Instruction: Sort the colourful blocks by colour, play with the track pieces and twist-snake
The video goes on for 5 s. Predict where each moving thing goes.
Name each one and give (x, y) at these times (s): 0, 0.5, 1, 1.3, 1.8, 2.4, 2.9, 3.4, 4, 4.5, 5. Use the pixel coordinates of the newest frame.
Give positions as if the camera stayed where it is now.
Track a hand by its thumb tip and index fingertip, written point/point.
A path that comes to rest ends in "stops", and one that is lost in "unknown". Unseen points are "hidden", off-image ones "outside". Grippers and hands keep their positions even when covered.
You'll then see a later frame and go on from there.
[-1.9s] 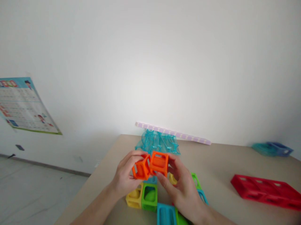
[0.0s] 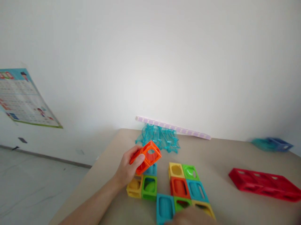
joined orange cube blocks: (146, 157) (148, 159) (147, 160) (149, 164) (148, 172) (146, 168) (144, 156) (143, 156) (144, 158) (142, 154) (141, 158)
orange cube block: (179, 188) (179, 188) (179, 188) (181, 186) (168, 189) (175, 172) (165, 150) (166, 154) (167, 158) (165, 156) (164, 158)
yellow cube block: hidden (147, 214) (142, 205) (141, 213) stops
green cube block: hidden hidden (132, 217) (125, 217) stops
left hand: (144, 153)/(147, 153) (146, 156)/(148, 154) (147, 159)/(148, 157) (147, 163)/(149, 158) (144, 173)/(148, 165) (140, 168)/(145, 159) (147, 164)/(142, 146) (144, 158)/(141, 141) (148, 167)/(148, 151) (145, 162)/(142, 148) (142, 157)/(144, 148)

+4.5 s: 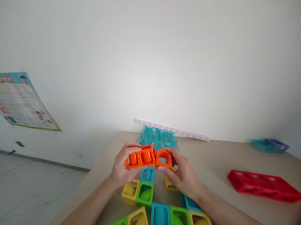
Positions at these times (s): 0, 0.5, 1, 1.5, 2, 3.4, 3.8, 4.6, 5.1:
joined orange cube blocks: (141, 157) (140, 161) (145, 159) (144, 164) (148, 162) (145, 165) stops
orange cube block: (164, 159) (163, 161) (168, 166) (166, 170) (170, 163) (169, 166) (169, 169) (167, 172) (170, 169)
left hand: (144, 165)/(141, 151) (141, 160)/(143, 151) (146, 170)/(142, 146) (144, 172)/(145, 148) (146, 171)/(143, 148) (149, 181)/(145, 150) (149, 178)/(149, 159) (148, 170)/(148, 160) (147, 180)/(148, 160)
right hand: (159, 167)/(162, 151) (165, 164)/(160, 156) (160, 174)/(161, 152) (162, 175)/(157, 160) (161, 172)/(164, 148) (163, 170)/(162, 158) (164, 174)/(161, 161) (160, 185)/(158, 159) (160, 181)/(159, 162)

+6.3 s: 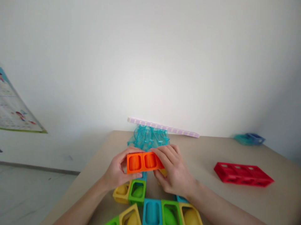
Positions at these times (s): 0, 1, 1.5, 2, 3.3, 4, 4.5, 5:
joined orange cube blocks: (142, 162) (273, 219) (261, 208) stops
orange cube block: (160, 161) outside (290, 211) stops
green cube block: (113, 221) hidden hidden hidden (115, 218) (115, 211) stops
left hand: (141, 177)/(141, 153) (133, 161)/(137, 154) (135, 162)/(137, 155) (134, 161)/(137, 155) (143, 169)/(145, 168) (143, 169)/(146, 167) (141, 168)/(145, 168) (141, 166)/(145, 167)
right hand: (156, 167)/(151, 152) (246, 195)/(233, 170) (241, 191)/(231, 167) (240, 191)/(229, 167) (128, 218)/(133, 211) (125, 217)/(137, 205) (183, 198)/(181, 180) (184, 199)/(177, 175)

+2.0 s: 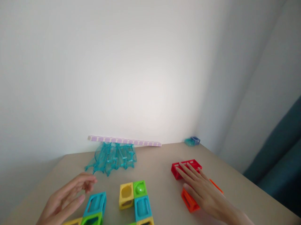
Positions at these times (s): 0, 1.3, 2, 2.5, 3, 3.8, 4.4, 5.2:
green cube block: (92, 221) outside stops
left hand: (85, 191)/(92, 181) (100, 196)/(104, 193) (99, 196)/(106, 192) (98, 196)/(104, 194) (99, 193)/(105, 192) (99, 192)/(105, 193) (99, 189)/(99, 199) (93, 222)/(107, 178)
right hand: (184, 186)/(178, 168) outside outside (142, 213)/(141, 194) (142, 214)/(138, 190) (145, 185)/(143, 179) (112, 207)/(120, 206) (101, 205)/(100, 194)

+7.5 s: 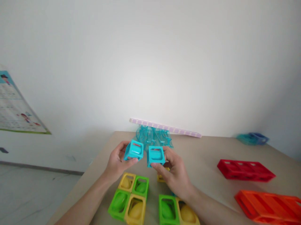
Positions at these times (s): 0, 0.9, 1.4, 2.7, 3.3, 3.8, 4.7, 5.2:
light blue cube block: (135, 151) (136, 160) (140, 166) (144, 196) (143, 195) (134, 164) (131, 159) (131, 163)
light blue cube block: (156, 156) (151, 160) (154, 166) (163, 208) (161, 208) (150, 165) (147, 156) (146, 159)
light blue cube block: hidden (182, 189) (165, 189) (164, 184) (166, 181) (163, 152) (162, 152) (164, 155)
green cube block: (168, 209) (168, 209) (150, 210) hidden hidden (150, 205) stops
yellow cube block: (188, 213) (188, 213) (169, 212) (170, 207) stops
yellow cube block: (162, 176) (162, 176) (152, 179) (151, 175) stops
green cube block: (180, 172) (180, 172) (165, 172) (164, 168) stops
left hand: (139, 159)/(133, 147) (146, 168)/(140, 147) (146, 174)/(144, 150) outside/(157, 188) outside/(155, 192) (143, 174)/(142, 155) (144, 164)/(140, 149) (143, 169)/(142, 154)
right hand: (152, 163)/(156, 166) (176, 171)/(177, 164) (167, 187)/(161, 175) (168, 184)/(160, 174) (174, 183)/(158, 165) (169, 157)/(168, 158) (154, 163)/(158, 152) (154, 169)/(158, 148)

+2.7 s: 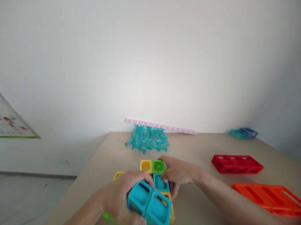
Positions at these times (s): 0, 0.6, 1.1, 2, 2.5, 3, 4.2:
light blue cube block: (140, 198) (138, 197) (128, 166) (126, 161) (125, 165) (128, 167) (135, 175)
light blue cube block: (159, 208) (157, 208) (145, 166) (141, 156) (141, 160) (145, 162) (149, 175)
light blue cube block: (161, 183) (162, 181) (158, 152) (157, 151) (159, 154) (161, 156) hidden
left hand: outside/(153, 189) outside/(151, 192) (138, 175)/(137, 156) (139, 165)/(135, 150) (138, 170)/(137, 155) (139, 175)/(139, 160) (140, 189)/(137, 153)
right hand: (164, 183)/(156, 174) (170, 182)/(154, 164) (164, 157)/(163, 157) (149, 163)/(154, 151) (148, 169)/(153, 148) (150, 161)/(154, 152) (159, 192)/(140, 162)

